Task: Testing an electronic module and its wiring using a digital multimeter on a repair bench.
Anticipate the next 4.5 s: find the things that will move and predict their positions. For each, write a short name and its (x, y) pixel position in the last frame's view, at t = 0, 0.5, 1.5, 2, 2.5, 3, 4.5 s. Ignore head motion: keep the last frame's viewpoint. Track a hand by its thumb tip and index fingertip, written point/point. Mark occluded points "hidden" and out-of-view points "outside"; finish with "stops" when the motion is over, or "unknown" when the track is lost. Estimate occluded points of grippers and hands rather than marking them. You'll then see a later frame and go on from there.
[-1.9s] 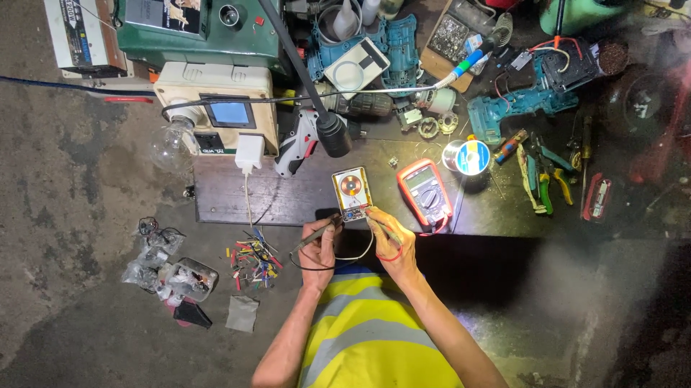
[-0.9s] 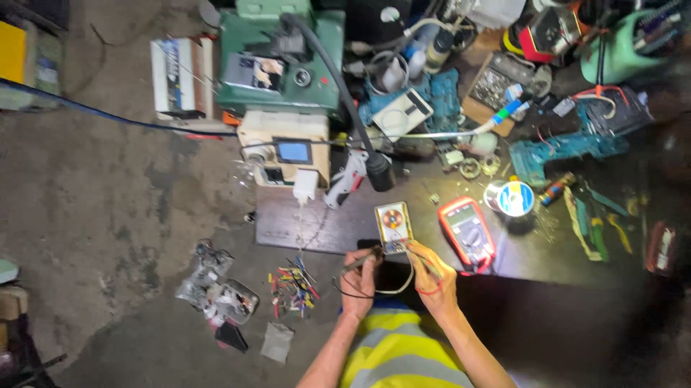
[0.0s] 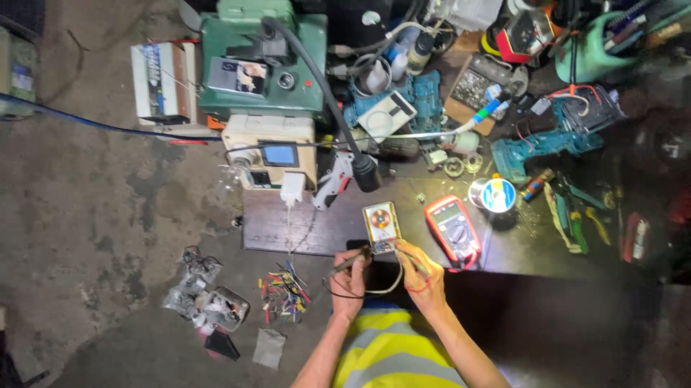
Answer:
black-lead multimeter probe: (345, 264) (347, 262) (362, 250) (363, 245) (362, 244) stops
red-lead multimeter probe: (415, 263) (415, 262) (428, 270) (425, 272) (419, 272) (405, 267) (405, 266)
left hand: (360, 258)/(361, 255) (359, 256)/(361, 254) (380, 250)/(377, 244) (380, 245)/(379, 239) stops

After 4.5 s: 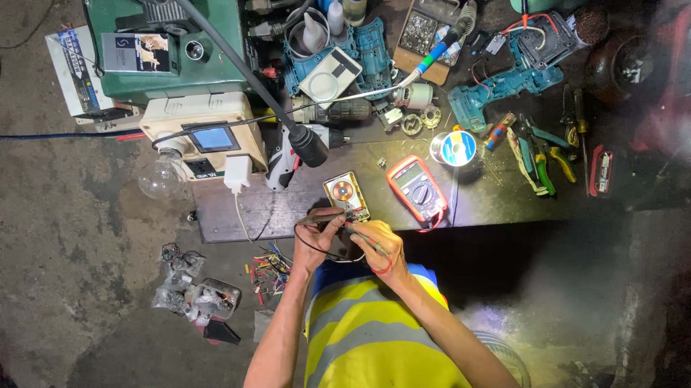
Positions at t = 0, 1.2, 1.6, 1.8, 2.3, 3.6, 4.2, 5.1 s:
black-lead multimeter probe: (323, 218) (323, 219) (322, 220) (322, 220) (322, 221) (323, 248) (363, 310) (383, 242)
red-lead multimeter probe: (368, 239) (367, 242) (365, 241) (365, 241) (366, 243) (366, 266) (367, 301) (317, 254)
left hand: (344, 217)/(341, 209) (345, 218)/(342, 212) (340, 218)/(340, 214) (340, 219)/(341, 215) (340, 219)/(341, 215) (338, 244)/(347, 234) (382, 317)/(365, 281) (328, 247)/(324, 233)
right hand: (351, 236)/(351, 228) (351, 239)/(349, 231) (352, 242)/(351, 232) (351, 242)/(350, 233) (350, 242)/(350, 233) (352, 258)/(354, 251) (359, 288)/(357, 274) (370, 233)/(369, 224)

